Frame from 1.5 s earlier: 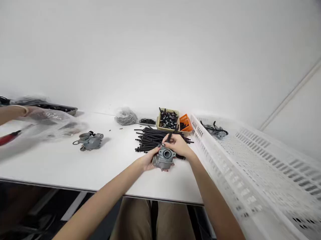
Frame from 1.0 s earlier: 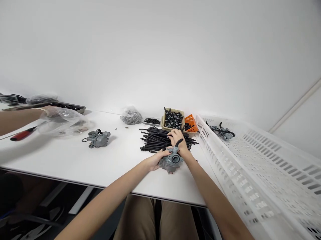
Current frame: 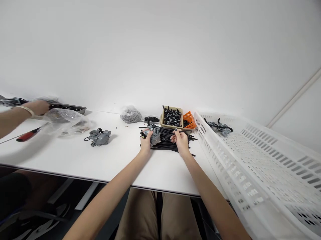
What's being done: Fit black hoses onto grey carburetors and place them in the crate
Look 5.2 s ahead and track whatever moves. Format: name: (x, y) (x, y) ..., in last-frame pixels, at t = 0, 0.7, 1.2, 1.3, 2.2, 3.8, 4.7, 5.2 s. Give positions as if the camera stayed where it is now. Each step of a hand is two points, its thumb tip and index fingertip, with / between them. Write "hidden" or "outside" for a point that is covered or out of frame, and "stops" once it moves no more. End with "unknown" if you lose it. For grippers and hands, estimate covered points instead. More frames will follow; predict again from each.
grey carburetor: (153, 136) (154, 135) (153, 135) (153, 136) (152, 136) (160, 144) (155, 134) (156, 134)
black rubber hose: (181, 135) (181, 140) (182, 145) (182, 145) (180, 147) (155, 130) (160, 136) (160, 137)
left hand: (152, 130)/(149, 130) (150, 129)/(150, 130) (144, 129)/(149, 130) stops
right hand: (174, 130)/(173, 134) (168, 135)/(168, 140) (163, 140)/(160, 137) (162, 140)/(158, 140) (161, 141)/(160, 149) (162, 146)/(161, 133) (166, 136)/(165, 138) (166, 141)/(164, 140)

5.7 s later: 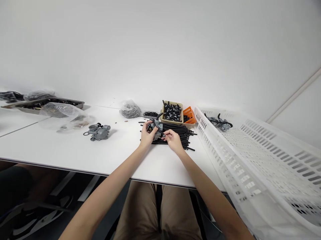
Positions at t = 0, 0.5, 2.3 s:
grey carburetor: (156, 129) (157, 130) (241, 126)
black rubber hose: (160, 135) (153, 125) hidden
right hand: (163, 134)/(164, 135) (163, 133)/(166, 124) (240, 126)/(244, 122)

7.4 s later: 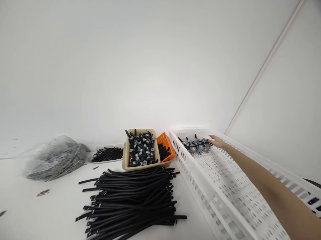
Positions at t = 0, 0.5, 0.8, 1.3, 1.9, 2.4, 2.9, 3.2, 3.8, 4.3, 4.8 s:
metal cap with black elbow: hidden hidden (137, 135) (151, 184) (163, 210) (161, 211) (162, 213) (163, 210) (158, 229) outside (157, 236)
right hand: (208, 139)/(208, 135) (141, 143)/(138, 139) (133, 135)/(134, 137) (154, 175)/(154, 172) (162, 210)/(161, 200) (160, 210)/(158, 205) (160, 210)/(159, 205) (164, 208)/(163, 201) (161, 222)/(163, 213) (162, 239)/(166, 230) (160, 239)/(155, 222)

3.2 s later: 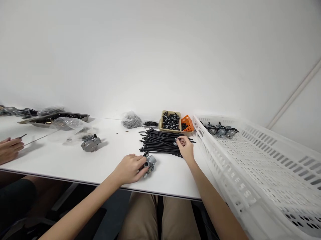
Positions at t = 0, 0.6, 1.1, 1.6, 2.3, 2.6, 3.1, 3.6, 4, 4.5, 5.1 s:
grey carburetor: (148, 164) (167, 160) (162, 162) (164, 151) (165, 154) stops
metal cap with black elbow: (177, 142) (173, 146) (174, 150) (172, 146) stops
left hand: (147, 167)/(143, 168) (172, 154)/(167, 148) (168, 161)/(171, 155) (169, 156)/(167, 145) (168, 154)/(167, 146) stops
right hand: (177, 139)/(178, 140) (175, 143)/(177, 143) (174, 149)/(177, 148) (173, 145)/(172, 142) (170, 146)/(168, 143) (170, 147)/(167, 144) (169, 145)/(167, 142) (168, 149)/(169, 144) (171, 147)/(172, 146) stops

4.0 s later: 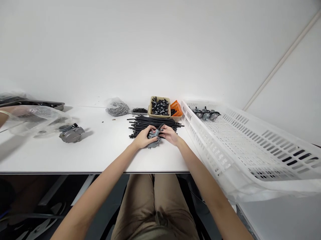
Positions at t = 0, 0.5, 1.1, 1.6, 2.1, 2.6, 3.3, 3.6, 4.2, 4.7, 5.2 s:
right hand: (161, 131)/(161, 130) (159, 132)/(159, 131) (160, 132)/(160, 131) (159, 132)/(157, 131) (158, 133)/(156, 131) (156, 134)/(154, 130) (157, 133)/(156, 130) (157, 133)/(156, 131) (158, 127)/(159, 130) (158, 128)/(156, 126) (157, 129)/(155, 125)

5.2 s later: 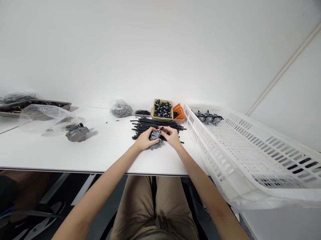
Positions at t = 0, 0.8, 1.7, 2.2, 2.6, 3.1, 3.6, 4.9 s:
grey carburetor: (155, 139) (155, 143) (153, 140) (143, 130) (140, 128) (139, 129) hidden (148, 130)
metal cap with black elbow: (161, 130) (157, 133) (155, 130) (139, 118) (134, 117) (132, 117) hidden (146, 118)
black rubber hose: hidden hidden (177, 110) (178, 121) (174, 122) (169, 128) (170, 127) (144, 131)
left hand: (159, 140)/(157, 132) (151, 128)/(158, 131) (150, 128)/(158, 132) (136, 122)/(143, 123) (132, 122)/(141, 122) (130, 123)/(139, 123) unknown
right hand: (160, 131)/(158, 128) (157, 136)/(159, 138) (175, 116)/(174, 110) (163, 119)/(160, 121) (158, 123)/(158, 127) (150, 130)/(152, 132) (150, 128)/(152, 129) (153, 129)/(156, 121)

